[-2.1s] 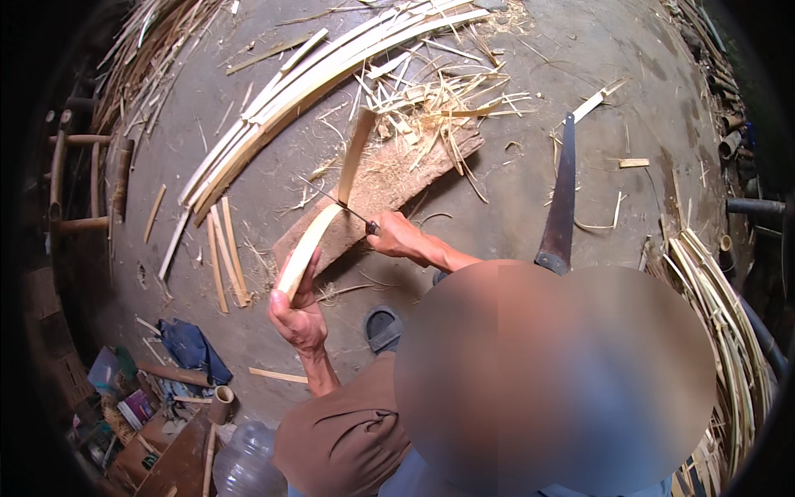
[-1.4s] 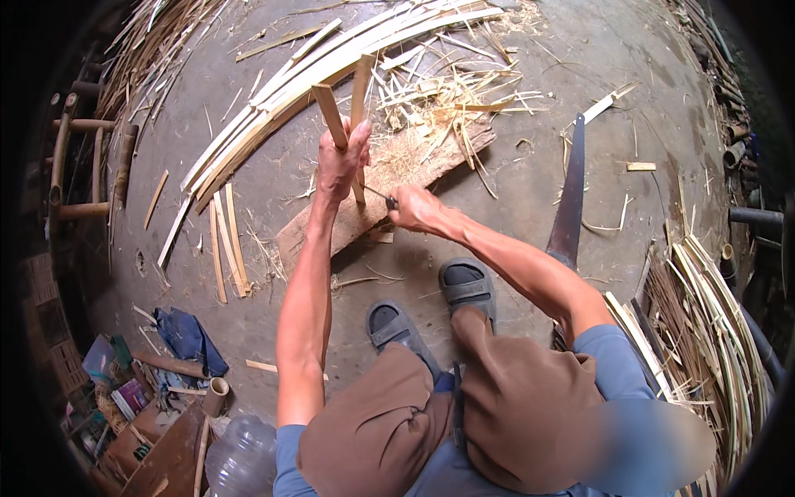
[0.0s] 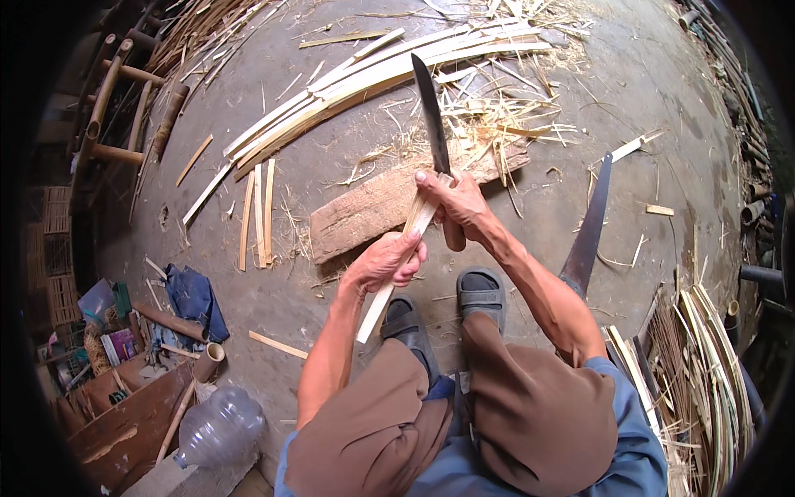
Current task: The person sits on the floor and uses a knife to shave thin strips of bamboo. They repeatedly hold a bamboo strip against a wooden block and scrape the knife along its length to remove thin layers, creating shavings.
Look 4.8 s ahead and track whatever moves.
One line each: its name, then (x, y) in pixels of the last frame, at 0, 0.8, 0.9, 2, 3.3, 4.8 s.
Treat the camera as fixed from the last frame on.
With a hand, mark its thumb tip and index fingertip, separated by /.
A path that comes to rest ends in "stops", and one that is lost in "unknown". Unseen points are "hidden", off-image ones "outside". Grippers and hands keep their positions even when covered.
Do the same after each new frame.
large knife with wooden handle: (439, 149) (425, 227) (420, 242) (434, 171) (424, 202) (472, 185)
bamboo strip split into two layers: (400, 258) (394, 244) (394, 245) (420, 266) (386, 248) (430, 261)
left hand: (417, 232)/(420, 258) (396, 260)/(404, 263) (399, 259)/(406, 261) (413, 286)/(423, 271) (393, 263)/(400, 251) (424, 286)/(429, 305)
right hand: (421, 176)/(430, 192) (460, 239)/(451, 220) (458, 253)/(444, 238) (463, 194)/(456, 182) (465, 215)/(461, 213) (456, 165)/(441, 170)

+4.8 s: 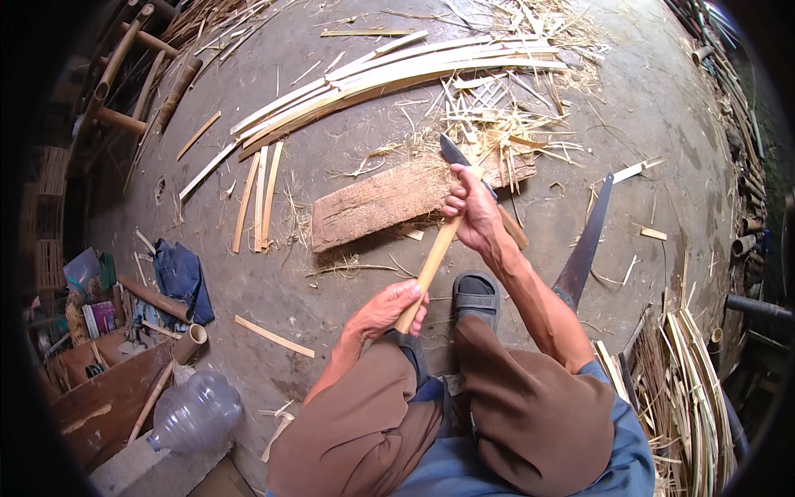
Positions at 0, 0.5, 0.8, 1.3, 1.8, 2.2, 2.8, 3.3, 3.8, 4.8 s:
large knife with wooden handle: (482, 188) (482, 188) (482, 188) (482, 188) (482, 188) (460, 194) (453, 194) (434, 202) (448, 190) (420, 210)
bamboo strip split into two layers: (434, 258) (439, 243) (417, 212) (400, 213) (333, 223) (279, 337) (267, 337) stops
flat pale bamboo strip: (260, 199) (260, 199) (260, 199) (260, 199) (260, 199) (260, 199) (265, 195) (259, 205) (328, 179) (357, 200)
left hand: (422, 283)/(426, 303) (419, 272)/(420, 296) (399, 255)/(399, 260) (384, 256)/(381, 242) (335, 275)/(347, 284) (297, 347)/(300, 352) (280, 214)/(273, 207) (276, 213)/(278, 199) (320, 162)/(316, 151) (286, 189)/(287, 177)
right hand: (465, 167)/(450, 170) (484, 154)/(460, 173) (421, 236)/(430, 251) (457, 188)/(443, 207) (505, 168)/(500, 160) (521, 206)/(528, 186) (503, 227)/(507, 220) (473, 235)/(475, 235) (463, 243)/(467, 229) (416, 237)/(418, 251)

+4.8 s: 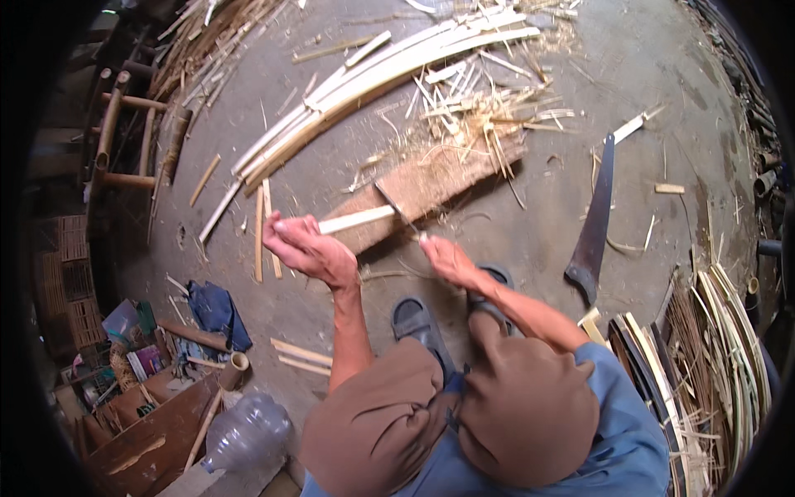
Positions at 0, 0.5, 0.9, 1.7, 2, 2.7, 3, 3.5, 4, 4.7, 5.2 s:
large knife with wooden handle: (405, 219) (410, 223) (423, 195) (404, 202) (444, 154) (397, 239) (456, 176) (408, 224) (413, 215) (417, 214) (391, 241)
flat pale bamboo strip: (342, 222) (344, 230) (351, 226) (378, 265) (348, 237) (352, 241) (302, 222) (321, 238) (344, 246) (338, 240) (371, 248)
left hand: (275, 227)/(275, 215) (286, 236)/(283, 226) (354, 223)/(356, 210) (397, 275)/(394, 252) (354, 247)/(366, 236) (354, 228)/(357, 231) (319, 215)/(311, 205) (276, 248)/(293, 243) (300, 250)/(328, 250) (363, 218)/(355, 209) (382, 268)/(387, 261)
right hand: (420, 240)/(426, 252) (430, 241)/(439, 255) (451, 223)/(451, 210) (450, 205)/(448, 201) (460, 196)/(457, 189) (395, 279)/(410, 283) (447, 203)/(458, 199) (424, 262)/(426, 247) (429, 241)/(437, 241) (432, 242)/(438, 249) (432, 237)/(432, 231)

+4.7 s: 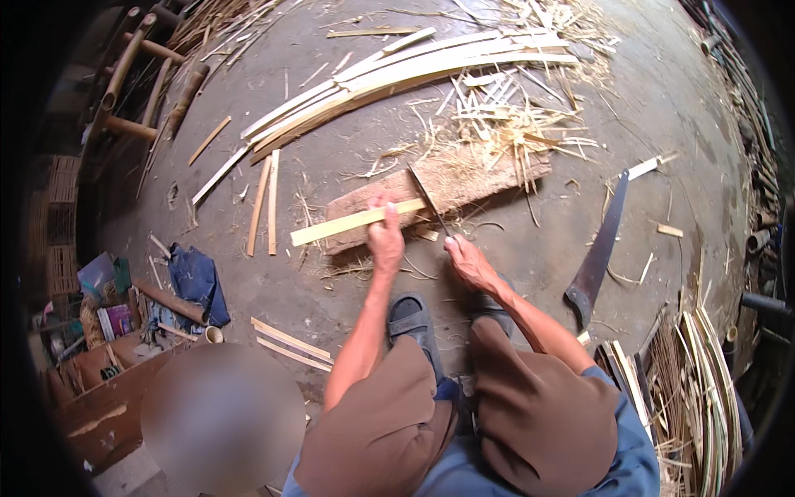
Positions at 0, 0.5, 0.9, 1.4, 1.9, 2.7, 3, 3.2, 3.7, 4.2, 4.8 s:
large knife with wooden handle: (435, 212) (407, 234) (507, 134) (467, 153) (465, 152) (510, 160) (459, 185) (454, 190) (453, 199) (450, 195) (451, 175)
flat pale bamboo strip: (360, 220) (397, 234) (358, 201) (372, 179) (403, 214) (402, 180) (431, 190) (443, 191) (444, 194) (444, 194) (450, 182)
left hand: (388, 204)/(380, 193) (402, 257)/(406, 251) (394, 228)/(376, 198) (383, 170)/(384, 148) (420, 212)/(432, 192) (423, 179)/(412, 162) (415, 184)/(438, 198) (426, 188)/(447, 200) (430, 187)/(442, 202) (430, 182)/(442, 197) (427, 183)/(455, 185)
right hand: (448, 242)/(451, 250) (453, 237)/(454, 231) (510, 182)/(511, 184) (471, 213)/(481, 156) (450, 202)/(449, 203) (511, 203)/(515, 146) (477, 208)/(453, 194) (474, 216)/(445, 201) (472, 216)/(447, 216) (462, 225)/(448, 192) (471, 230)/(463, 185)

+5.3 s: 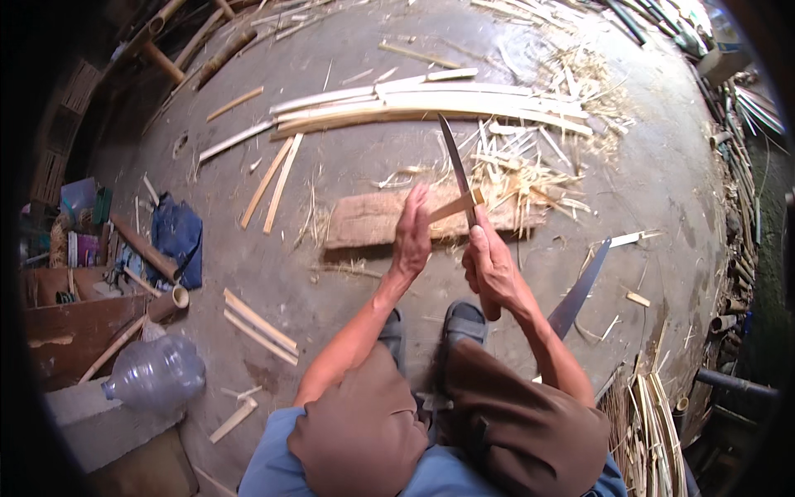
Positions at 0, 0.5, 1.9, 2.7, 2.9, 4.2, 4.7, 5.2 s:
large knife with wooden handle: (468, 205) (440, 181) (423, 206) (426, 235) (423, 227) (455, 264) (454, 252) (405, 252)
flat pale bamboo strip: (447, 209) (471, 192) (455, 212) (458, 231) (460, 223) (345, 193) (381, 211) (376, 221)
left hand: (424, 210)/(421, 185) (461, 196)/(452, 172) (454, 186)/(444, 170) (448, 188)/(433, 180) (443, 184)/(429, 177) (287, 193)/(294, 192) (316, 203)/(323, 195) (336, 214)/(345, 225)
right hand: (474, 229)/(472, 204) (460, 244)/(461, 203) (442, 243)/(444, 233) (445, 257)/(442, 253) (445, 260)/(445, 253) (455, 301)/(463, 278) (453, 288)/(462, 265) (411, 271)/(415, 273)

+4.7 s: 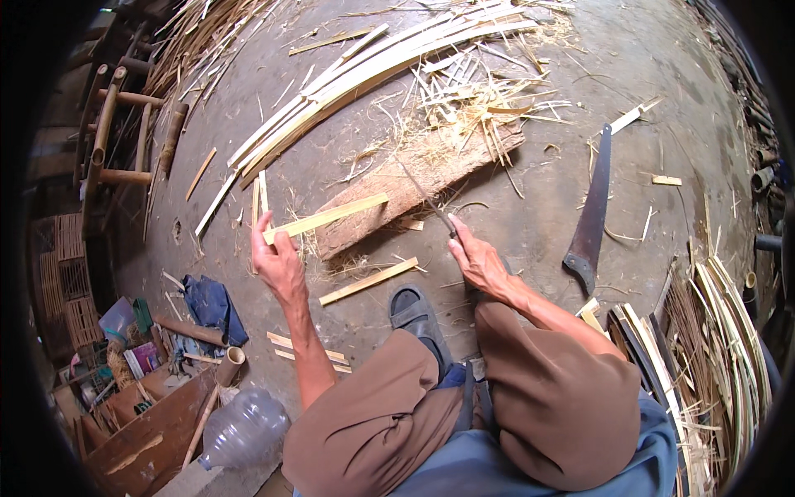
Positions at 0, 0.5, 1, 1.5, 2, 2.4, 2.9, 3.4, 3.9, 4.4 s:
large knife with wooden handle: (436, 210) (391, 231) (400, 216) (381, 230) (393, 226) (408, 210) (410, 216) (421, 204) (373, 257) (433, 171)
flat pale bamboo strip: (325, 216) (329, 227) (314, 232) (320, 238) (322, 237) (267, 289) (299, 352) stops
thin flat bamboo strip: (369, 281) (369, 281) (369, 281) (369, 281) (369, 281) (369, 281) (369, 289) (324, 291) (356, 251) (357, 232)
left hand: (277, 236)/(282, 224) (299, 235)/(318, 237) (285, 235)/(303, 226) (302, 241)/(320, 236) (302, 237)/(321, 231) (258, 277)/(261, 272) (361, 301)/(350, 291) (340, 294)/(356, 286) (374, 265)/(373, 245) (368, 236)/(380, 224)
right hand: (450, 246)/(450, 220) (403, 247)/(411, 246) (423, 241)/(431, 244) (393, 254)/(404, 250) (413, 241)/(424, 241) (427, 235)/(436, 236) (431, 238)/(440, 237) (441, 238)/(444, 227) (422, 254)/(416, 242) (459, 192)/(452, 184)

